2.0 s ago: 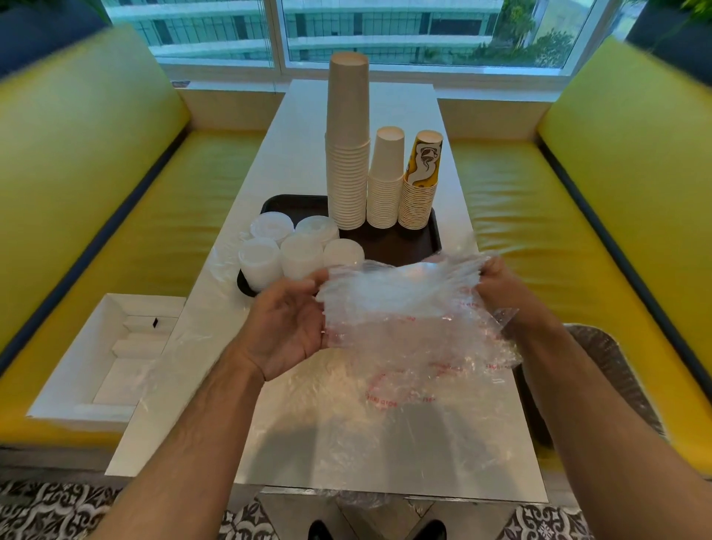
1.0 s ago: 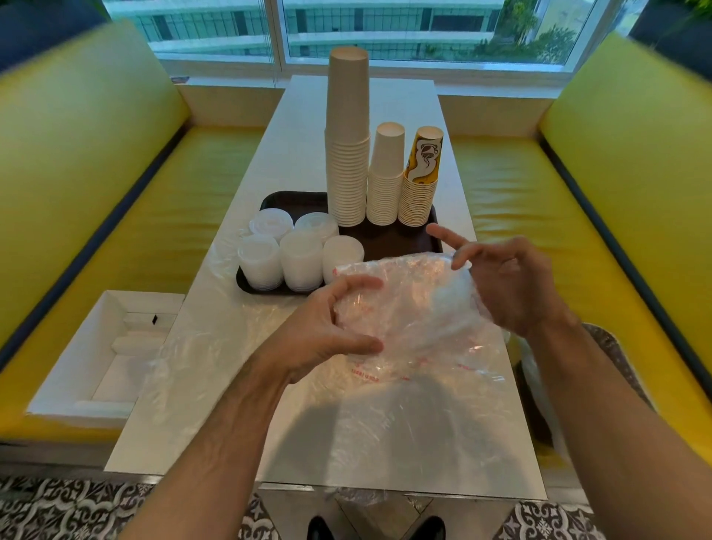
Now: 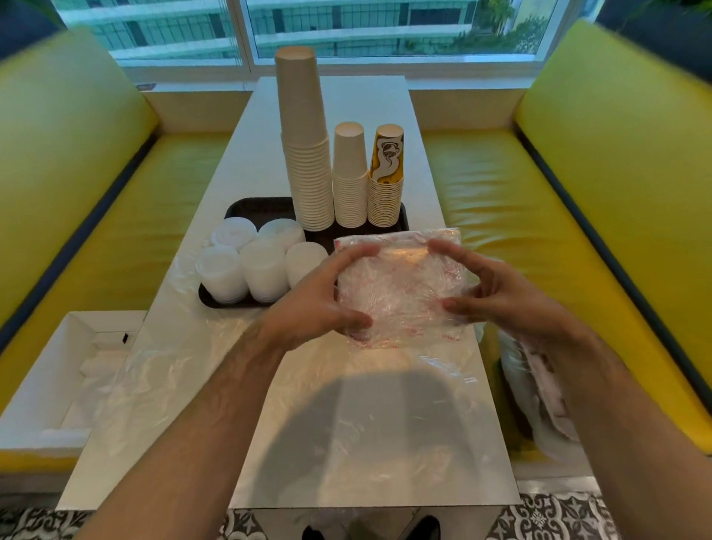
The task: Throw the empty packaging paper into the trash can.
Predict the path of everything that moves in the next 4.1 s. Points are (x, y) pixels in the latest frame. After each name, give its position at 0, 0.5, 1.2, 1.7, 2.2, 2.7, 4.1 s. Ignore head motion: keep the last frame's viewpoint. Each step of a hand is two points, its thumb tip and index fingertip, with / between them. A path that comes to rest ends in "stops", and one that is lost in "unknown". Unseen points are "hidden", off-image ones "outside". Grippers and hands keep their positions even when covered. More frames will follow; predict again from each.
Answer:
clear plastic bag with red print: (400, 287) (481, 296) (584, 385) (556, 395) (549, 373) (539, 374) (559, 380)
clear plastic bag: (439, 359) (439, 359) (439, 359) (439, 359) (439, 359) (439, 359) (462, 292)
left hand: (376, 321)/(383, 247) (472, 328)/(475, 260) (532, 377)/(543, 346) (537, 382)/(535, 347) (554, 416)/(529, 344) (551, 414)/(528, 344) (420, 344)/(412, 320)
right hand: (443, 308)/(432, 244) (527, 311)/(514, 253) (595, 343)/(557, 340) (563, 367)/(544, 356) (539, 392)/(533, 361) (526, 390)/(519, 365) (495, 293)/(510, 283)

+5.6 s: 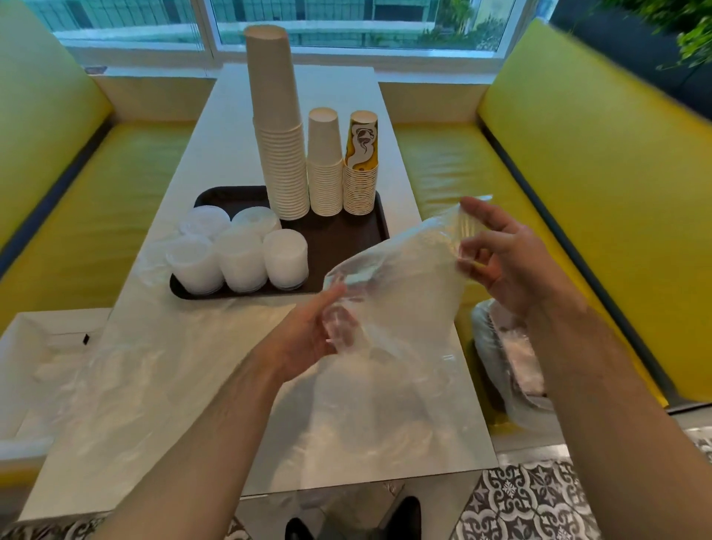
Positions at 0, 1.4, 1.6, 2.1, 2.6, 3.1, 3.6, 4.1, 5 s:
clear plastic bag: (403, 292) (353, 374) (363, 389) stops
clear plastic bag: (267, 379) (267, 379) (267, 379) (273, 389) (257, 382) (198, 314) (366, 343) (369, 374) (339, 387)
left hand: (351, 287)/(367, 299) (280, 381)/(272, 355) (281, 474)/(261, 418) (253, 448)/(257, 445) (160, 372)/(161, 376) (123, 338)/(121, 338) (357, 370)/(354, 366) (341, 408)/(337, 366) (309, 407)/(307, 371)
right hand: (461, 249)/(456, 202) (395, 391)/(400, 352) (369, 393)/(369, 354) (360, 400)/(369, 352) (354, 397)/(364, 351) (340, 398)/(352, 350) (369, 324)/(361, 335) (424, 354)/(426, 338) (368, 386)/(367, 350)

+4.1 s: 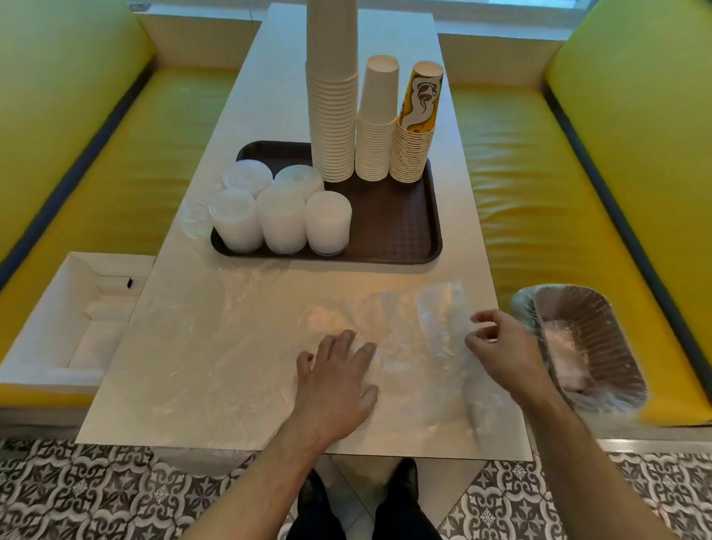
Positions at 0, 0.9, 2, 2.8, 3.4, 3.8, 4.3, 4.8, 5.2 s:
clear plastic bag: (406, 351) (382, 364) (382, 364) (382, 364) hidden hidden hidden hidden hidden
clear plastic bag: (211, 373) (211, 373) (202, 388) (161, 378) (204, 352) (333, 336) (405, 362) (384, 359) (369, 367)
left hand: (376, 381)/(374, 339) (344, 376)/(343, 341) (156, 361)/(148, 324) (129, 351)/(127, 306) (142, 345)/(140, 299) (269, 350)/(257, 303) (344, 369)/(324, 328) (343, 374)/(317, 328) (342, 381)/(319, 341)
right hand: (466, 337)/(470, 320) (404, 363)/(406, 326) (285, 364)/(290, 338) (231, 343)/(255, 303) (305, 327)/(290, 310) (418, 333)/(405, 281) (481, 346)/(455, 305) (399, 372)/(393, 325) (403, 375)/(396, 327)

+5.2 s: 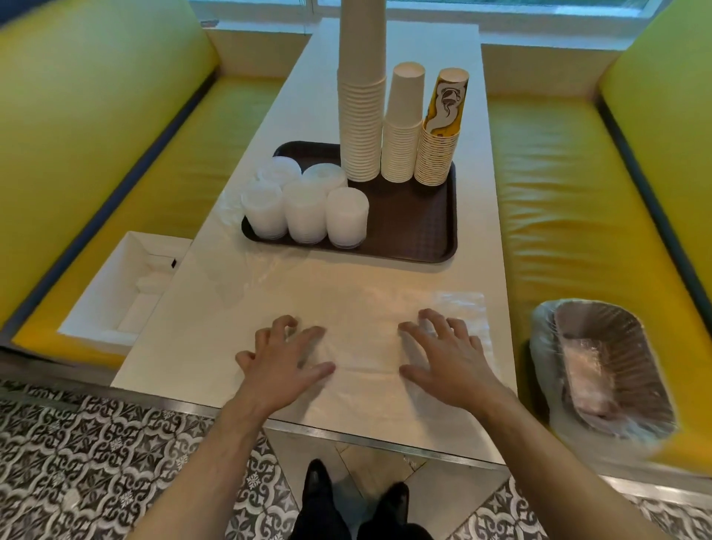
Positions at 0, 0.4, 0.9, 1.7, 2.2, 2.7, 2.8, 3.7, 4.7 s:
clear plastic bag: (239, 236) (239, 236) (239, 236) (239, 236) (239, 236) (239, 236) (239, 236) (230, 260) (397, 345)
left hand: (339, 363)/(324, 325) (304, 368)/(301, 342) (326, 361)/(325, 350) (314, 353)/(296, 353) (346, 366)/(350, 326) (270, 303)/(267, 278) (254, 296)/(252, 276) (213, 287)/(221, 289) (342, 353)/(337, 312)
right hand: (400, 367)/(400, 321) (400, 368)/(402, 323) (398, 368)/(400, 322) (396, 367)/(399, 318) (406, 345)/(408, 309) (379, 338)/(380, 308) (376, 332)/(381, 304) (238, 274)/(249, 301) (439, 338)/(434, 339)

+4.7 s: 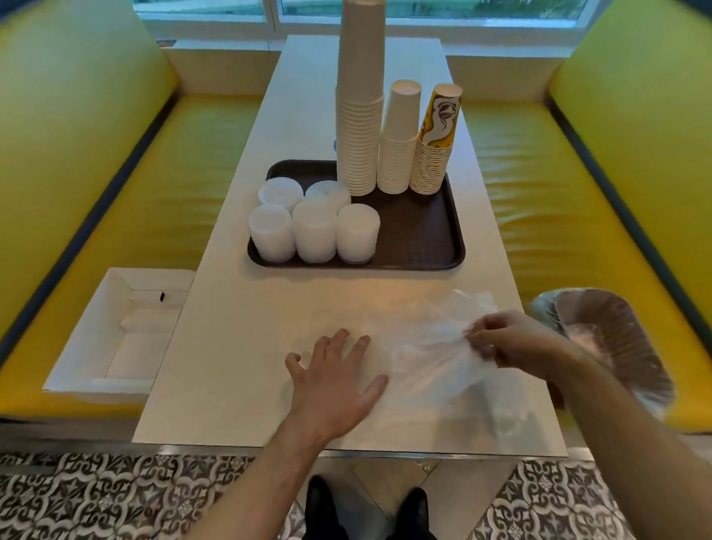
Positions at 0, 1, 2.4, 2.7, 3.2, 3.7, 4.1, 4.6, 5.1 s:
clear plastic bag: (445, 373) (444, 364) (395, 350) (385, 343) (397, 353) (404, 358) (409, 350) (400, 328) (403, 337)
left hand: (382, 369)/(366, 329) (412, 381)/(392, 343) (357, 354)/(358, 353) (347, 347)/(359, 351) (357, 349)/(363, 355) (381, 342)/(370, 356) (382, 346)/(375, 337) (375, 329)/(374, 307) (358, 323)/(372, 312)
right hand: (470, 342)/(466, 344) (493, 351)/(513, 363) (429, 336)/(433, 314) (354, 363)/(377, 349) (438, 343)/(449, 355) (431, 344)/(440, 348) (434, 336)/(436, 331) (436, 327)/(428, 309) (436, 305)/(439, 303)

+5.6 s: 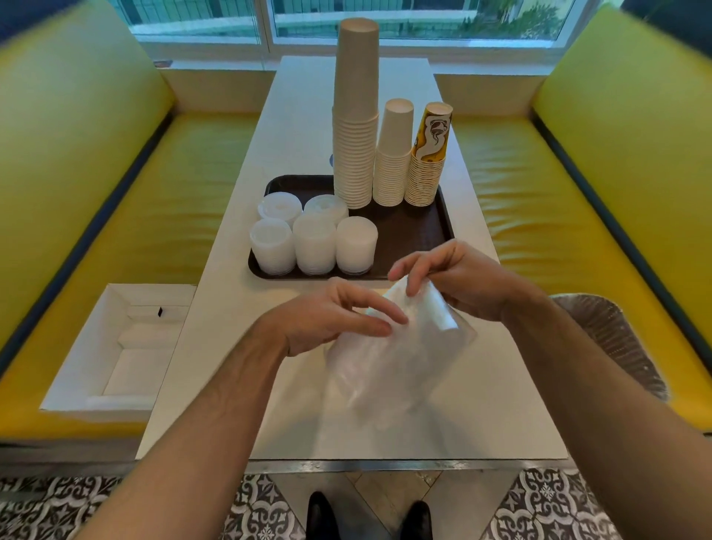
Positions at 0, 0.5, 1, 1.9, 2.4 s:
clear plastic bag: (398, 351) (378, 319) (365, 315) (546, 301) (606, 346)
left hand: (391, 331)/(408, 316) (371, 310)/(382, 283) (357, 309)/(369, 269) (520, 311)/(523, 274) (591, 365)/(571, 319)
right hand: (416, 292)/(413, 294) (399, 282)/(385, 268) (385, 258)/(382, 247) (557, 308)/(554, 274) (627, 352)/(601, 324)

